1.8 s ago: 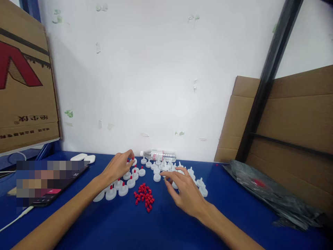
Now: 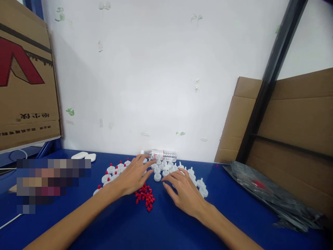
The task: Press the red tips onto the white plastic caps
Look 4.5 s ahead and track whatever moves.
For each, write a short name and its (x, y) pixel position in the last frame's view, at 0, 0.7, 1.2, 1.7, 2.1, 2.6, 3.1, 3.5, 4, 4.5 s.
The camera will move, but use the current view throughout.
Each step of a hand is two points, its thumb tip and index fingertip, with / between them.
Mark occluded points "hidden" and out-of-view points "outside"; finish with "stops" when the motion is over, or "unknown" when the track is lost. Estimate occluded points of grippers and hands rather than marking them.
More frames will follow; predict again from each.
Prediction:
white plastic cap: (157, 177) (157, 182) (163, 182) (163, 182) (164, 183) (163, 182) (164, 182) (164, 183) (163, 183) (162, 182)
small red tip: hidden hidden hidden hidden (146, 183) (156, 176) (158, 179) (160, 181) (158, 182) hidden
left hand: (152, 170)/(157, 162) (158, 177)/(157, 179) (151, 175)/(149, 178) (146, 182)/(147, 184) (148, 182)/(148, 185) (158, 171)/(158, 175) (161, 176)/(161, 179) (162, 178)/(161, 187) (164, 177)/(161, 191) (163, 177)/(160, 191)
right hand: (167, 184)/(161, 182) (159, 197)/(155, 188) (164, 187)/(160, 187) (163, 189)/(159, 188) (163, 189)/(159, 189) (165, 187)/(159, 189) (166, 187)/(160, 189) (171, 189)/(162, 189) (173, 193)/(161, 191) (174, 194)/(159, 188)

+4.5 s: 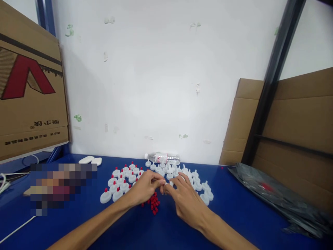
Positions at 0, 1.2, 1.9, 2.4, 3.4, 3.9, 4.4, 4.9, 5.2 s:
white plastic cap: (167, 185) (147, 174) hidden hidden hidden hidden hidden (139, 169) (139, 169)
white plastic cap: (148, 163) (148, 163) (148, 163) (150, 162) (170, 186) (172, 180) (172, 180) (172, 179) (166, 165)
small red tip: hidden hidden hidden hidden (151, 186) (165, 176) (165, 177) (166, 179) (161, 162)
left hand: (168, 180)/(165, 194) (146, 170)/(152, 166) (145, 162)/(149, 162) (147, 156)/(149, 160) (152, 182)/(151, 184) (166, 177)/(167, 177) (168, 179)/(169, 178) (172, 177)/(168, 192) (162, 163)/(163, 165)
right hand: (179, 197)/(164, 191) (173, 186)/(164, 182) (175, 187)/(167, 186) (175, 187)/(164, 180) (170, 189)/(165, 181) (172, 186)/(168, 177) (173, 185)/(168, 174) (174, 184)/(167, 171) (173, 181)/(171, 161)

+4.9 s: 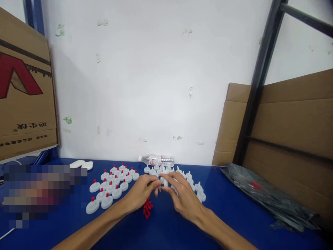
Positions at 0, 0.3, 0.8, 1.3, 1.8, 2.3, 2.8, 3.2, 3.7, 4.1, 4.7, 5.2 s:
white plastic cap: (163, 182) (158, 168) hidden hidden hidden hidden hidden hidden hidden hidden hidden hidden
white plastic cap: (155, 176) (155, 176) (155, 176) (155, 176) (155, 176) (157, 178) (159, 179) (160, 180) (165, 180) stops
small red tip: (159, 182) (154, 165) hidden hidden hidden hidden hidden hidden hidden hidden hidden hidden
small red tip: hidden hidden hidden hidden hidden hidden hidden hidden hidden hidden (147, 193) (156, 182)
left hand: (165, 180)/(160, 195) (154, 166)/(157, 167) (140, 177)/(144, 178) (150, 181)/(158, 171) (149, 184)/(161, 171) (155, 184)/(164, 180) (155, 184)/(162, 184) (154, 185)/(164, 186) (159, 181)/(163, 178) (154, 184)/(154, 187) (149, 192)/(150, 195) (156, 182)/(159, 182)
right hand: (167, 187)/(159, 174) (166, 184)/(164, 163) (165, 187)/(162, 177) (163, 189)/(161, 177) (162, 193)/(159, 182) (162, 193)/(159, 186) (162, 194)/(160, 187) (162, 195)/(159, 187) (166, 185)/(162, 176) (166, 185)/(163, 178) (164, 187)/(162, 184) (164, 187)/(161, 178)

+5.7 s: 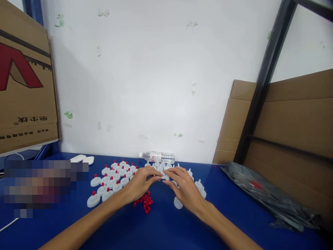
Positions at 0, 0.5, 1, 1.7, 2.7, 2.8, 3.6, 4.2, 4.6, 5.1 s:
white plastic cap: (166, 177) (163, 178) (162, 179) (144, 178) hidden hidden hidden hidden hidden hidden
white plastic cap: (156, 173) (156, 173) (156, 173) (156, 173) (159, 180) (161, 179) (162, 183) (162, 183) stops
small red tip: (161, 178) (162, 182) (163, 186) hidden hidden hidden hidden hidden hidden hidden
small red tip: hidden hidden hidden hidden hidden hidden (141, 185) (156, 174) (158, 180) hidden
left hand: (162, 176)/(165, 179) (167, 182)/(163, 166) (168, 182)/(167, 169) (143, 173)/(150, 176) (159, 177)/(159, 179) (161, 175)/(161, 178) (139, 185)/(141, 189) (157, 175)/(159, 176) (161, 178)/(162, 179) (160, 189)/(169, 176)
right hand: (167, 182)/(162, 172) (165, 186)/(159, 173) (165, 186)/(160, 176) (168, 180)/(164, 180) (163, 189)/(158, 184) (162, 192)/(156, 184) (163, 189)/(159, 190) (164, 189)/(160, 190) (165, 187)/(160, 188) (168, 187)/(158, 190)

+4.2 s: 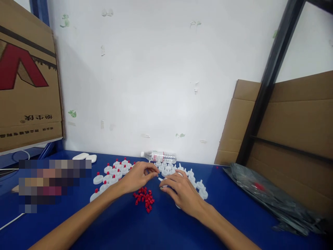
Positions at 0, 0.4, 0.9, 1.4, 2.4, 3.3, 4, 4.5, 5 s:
small red tip: (157, 174) (159, 179) hidden hidden hidden hidden (167, 188) (167, 196) (167, 196)
left hand: (158, 174)/(160, 175) (162, 177)/(163, 178) (161, 188)/(170, 176) (162, 197)/(166, 194) (167, 195)/(173, 180) (168, 201)/(173, 188) (169, 193)/(168, 187) (168, 201)/(168, 193) (167, 200)/(167, 193)
right hand: (165, 188)/(161, 189) (166, 186)/(161, 187) (169, 186)/(159, 189) (169, 190)/(158, 195) (172, 185)/(164, 192) (170, 188)/(164, 196) (162, 201)/(162, 168) (160, 210)/(157, 179) (159, 209)/(156, 182)

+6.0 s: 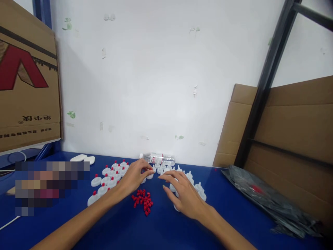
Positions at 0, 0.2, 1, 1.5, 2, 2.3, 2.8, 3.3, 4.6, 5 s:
white plastic cap: (147, 167) (147, 167) (147, 167) (149, 170) (150, 173) (161, 178) (164, 181) (164, 180) (164, 183) (160, 181)
small red tip: hidden hidden hidden hidden hidden hidden (147, 190) (154, 182) hidden hidden
left hand: (155, 170)/(154, 172) (155, 176)/(155, 177) (146, 171)/(151, 165) (148, 169)/(152, 165) (151, 171)/(152, 173) (161, 176)/(160, 177) (149, 188)/(150, 191) (154, 182)/(154, 185) (161, 182)/(166, 184) (163, 188)/(168, 185)
right hand: (167, 188)/(159, 176) (166, 189)/(157, 180) (166, 191)/(158, 188) (166, 191)/(158, 190) (165, 192)/(158, 191) (164, 192)/(157, 188) (165, 191)/(158, 189) (165, 191)/(158, 188) (174, 188)/(156, 190) (173, 185)/(156, 184)

